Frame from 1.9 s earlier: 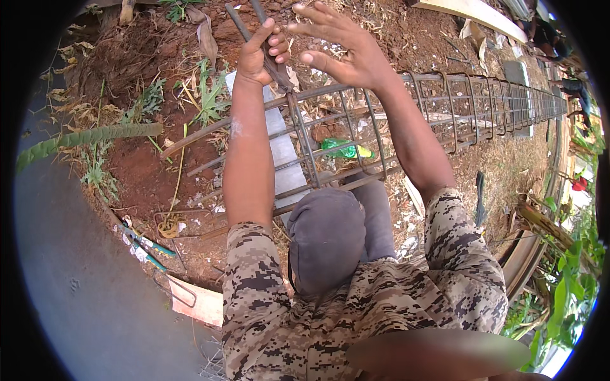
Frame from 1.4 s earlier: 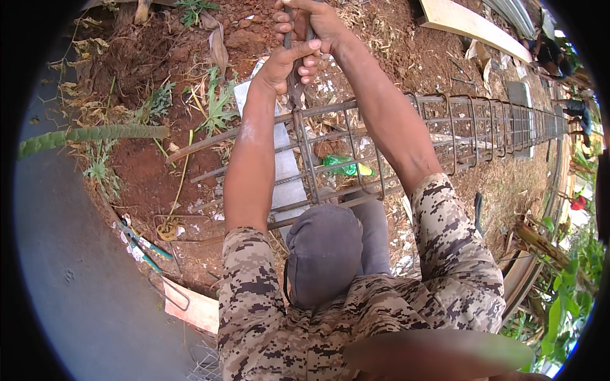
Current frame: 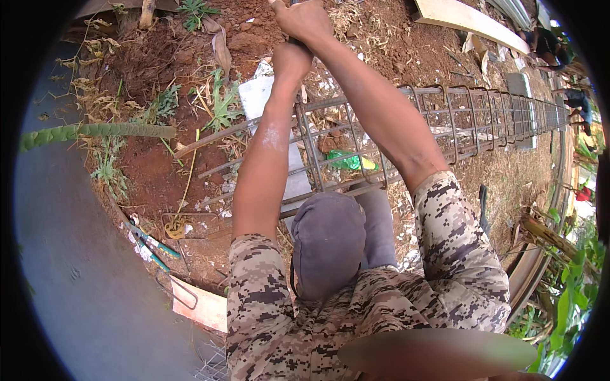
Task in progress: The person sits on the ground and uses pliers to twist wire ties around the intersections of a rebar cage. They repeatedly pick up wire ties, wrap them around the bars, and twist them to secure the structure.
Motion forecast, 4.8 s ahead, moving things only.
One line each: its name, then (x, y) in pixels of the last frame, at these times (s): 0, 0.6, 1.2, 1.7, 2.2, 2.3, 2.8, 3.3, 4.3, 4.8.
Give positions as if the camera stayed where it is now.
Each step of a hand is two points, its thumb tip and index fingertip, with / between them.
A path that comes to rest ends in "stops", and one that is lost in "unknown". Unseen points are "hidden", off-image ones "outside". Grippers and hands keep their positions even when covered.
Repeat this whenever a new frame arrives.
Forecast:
metal pliers with yellow bands: (296, 45) (298, 61) (353, 82) (422, 121) (436, 208) (442, 208) (415, 212) (419, 229) stops
left hand: (314, 48)/(305, 53) (320, 47)/(316, 53) (304, 35)/(299, 40) (440, 102)/(421, 99) (418, 206)/(418, 187) (416, 207)/(414, 189) (381, 80)/(359, 72) (283, 73)/(278, 68) (378, 162)/(357, 158) (379, 165)/(366, 159)
right hand: (279, 2)/(299, 12) outside (267, 0)/outside (451, 32)/(431, 34) (451, 204)/(450, 198) (443, 213)/(448, 210) (426, 214)/(422, 216) (444, 216)/(440, 211) (388, 205)/(381, 202) (373, 178)/(369, 172)

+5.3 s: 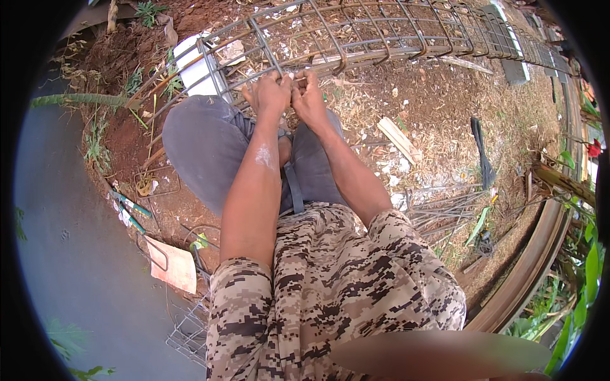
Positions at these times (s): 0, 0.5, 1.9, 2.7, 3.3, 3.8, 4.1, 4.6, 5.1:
thin tie wire: (292, 81) (289, 83) (284, 88) (287, 90) (296, 128) (272, 113) (260, 96) (322, 95) (292, 105)
left hand: (288, 76)/(280, 80) (286, 82)/(281, 78) (274, 75)/(274, 76) (278, 89)/(279, 80) (282, 103)/(280, 77) (290, 89)/(275, 90) (296, 90)/(293, 101) (285, 97)/(273, 99) (283, 95)/(278, 103)
right hand: (295, 88)/(298, 76) (290, 86)/(281, 63) (290, 98)/(290, 91) (297, 97)/(291, 100) (303, 148)/(299, 136) (248, 156)/(269, 152) (215, 112)/(235, 117) (355, 95)/(350, 97) (350, 157)/(361, 138)

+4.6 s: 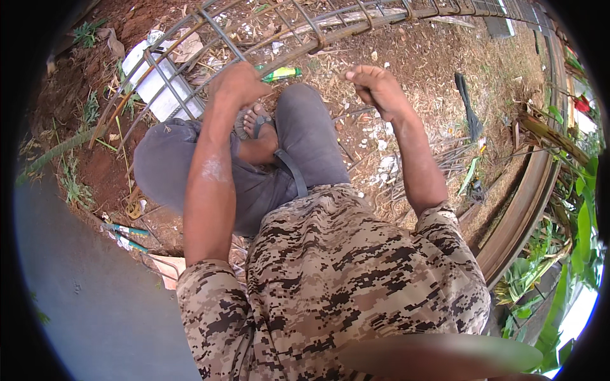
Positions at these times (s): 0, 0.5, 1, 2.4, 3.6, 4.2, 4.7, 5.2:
metal pliers with yellow bands: (344, 128) (344, 128) (354, 130) (212, 120) (180, 153) (178, 66) (222, 124) (255, 121)
thin tie wire: (305, 79) (273, 95) (275, 87) (280, 83) hidden hidden hidden hidden
left hand: (263, 87)/(250, 91) (261, 86)/(256, 95) (260, 84)/(276, 76) (278, 89)/(289, 93) (286, 67)/(298, 81) (264, 38)/(295, 35) (298, 69)/(317, 81) (304, 84)/(312, 97)
right hand: (343, 75)/(337, 78) (337, 128)/(345, 107) (351, 119)/(367, 108) (336, 107)/(333, 97) (313, 133)/(328, 116) (269, 7)/(290, 21) (372, 119)/(367, 137) (330, 151)/(337, 137)

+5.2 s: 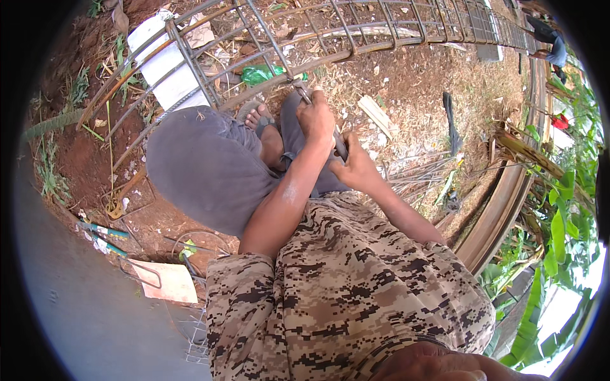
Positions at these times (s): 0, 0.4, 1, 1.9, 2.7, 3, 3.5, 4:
metal pliers with yellow bands: (321, 119) (296, 125) (322, 114) (338, 75) (357, 89) (343, 115) (321, 123) (318, 128)
left hand: (315, 89)/(320, 103) (300, 96)/(303, 112) (304, 87)/(322, 97) (309, 53)/(326, 55) (320, 61)/(338, 67) (320, 77)/(321, 89) (309, 84)/(310, 100) (314, 99)/(318, 110)
right hand: (335, 157)/(341, 144) (304, 149)/(312, 145) (345, 144)/(354, 140) (385, 60)/(360, 37) (411, 85)/(397, 84) (346, 187)/(341, 148) (337, 153)/(351, 139) (329, 157)/(339, 152)

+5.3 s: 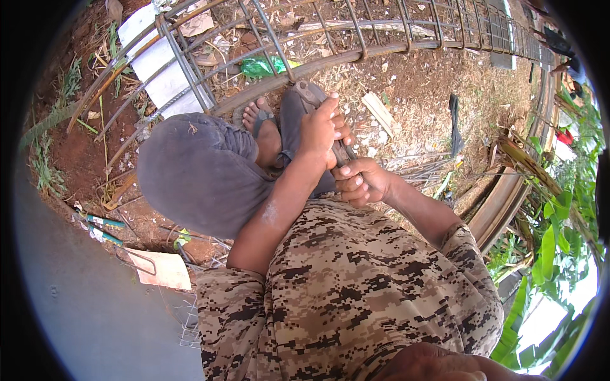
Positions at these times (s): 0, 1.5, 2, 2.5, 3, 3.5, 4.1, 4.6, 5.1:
metal pliers with yellow bands: (327, 129) (385, 137) (382, 129) (378, 120) stops
thin tie wire: hidden hidden hidden (346, 64) (349, 52) (347, 44) (338, 57) stops
left hand: (335, 93)/(331, 114) (330, 115)/(329, 120) (354, 47)/(328, 40) (350, 53)/(329, 50) (358, 39)/(352, 27) (358, 16)/(348, 19) (327, 96)/(335, 86) (324, 62)/(311, 43) (326, 33)/(328, 33)
right hand: (341, 166)/(353, 175) (371, 154)/(383, 136) (372, 99)/(368, 91) (343, 74)/(339, 69) (345, 60)/(343, 55) (345, 63)/(339, 58) (346, 55)/(339, 60) (346, 56)/(336, 59) (346, 65)/(340, 62)

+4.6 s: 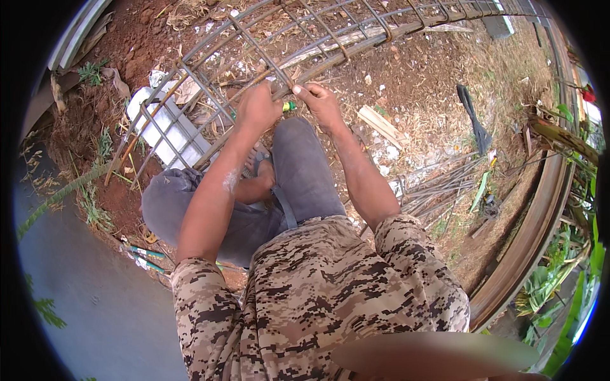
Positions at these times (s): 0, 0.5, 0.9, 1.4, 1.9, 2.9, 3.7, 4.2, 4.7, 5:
metal pliers with yellow bands: (357, 139) (357, 139) (357, 139) (357, 139) (357, 139) (357, 139) (361, 146) (368, 116) (362, 91) (362, 106)
thin tie wire: (288, 90) (290, 92) (287, 92) (302, 93) (300, 99) (319, 89) (299, 95) (308, 91) (311, 89) (319, 90)
left hand: (279, 101)/(266, 88) (274, 74)/(280, 73) (279, 71)/(285, 74) (298, 97)/(294, 87) (316, 103)/(307, 90) (299, 95)/(296, 106) (291, 93)/(312, 94) (311, 90)/(317, 106) (317, 89)/(322, 108) (320, 90)/(341, 104)
right hand: (295, 89)/(294, 94) (297, 97)/(300, 95) (293, 97)/(298, 94) (310, 99)/(313, 105) (296, 127)/(303, 115) (340, 92)/(334, 89) (350, 162)/(367, 151) (368, 139)/(369, 128) (372, 110)/(371, 105) (377, 126)/(358, 107)

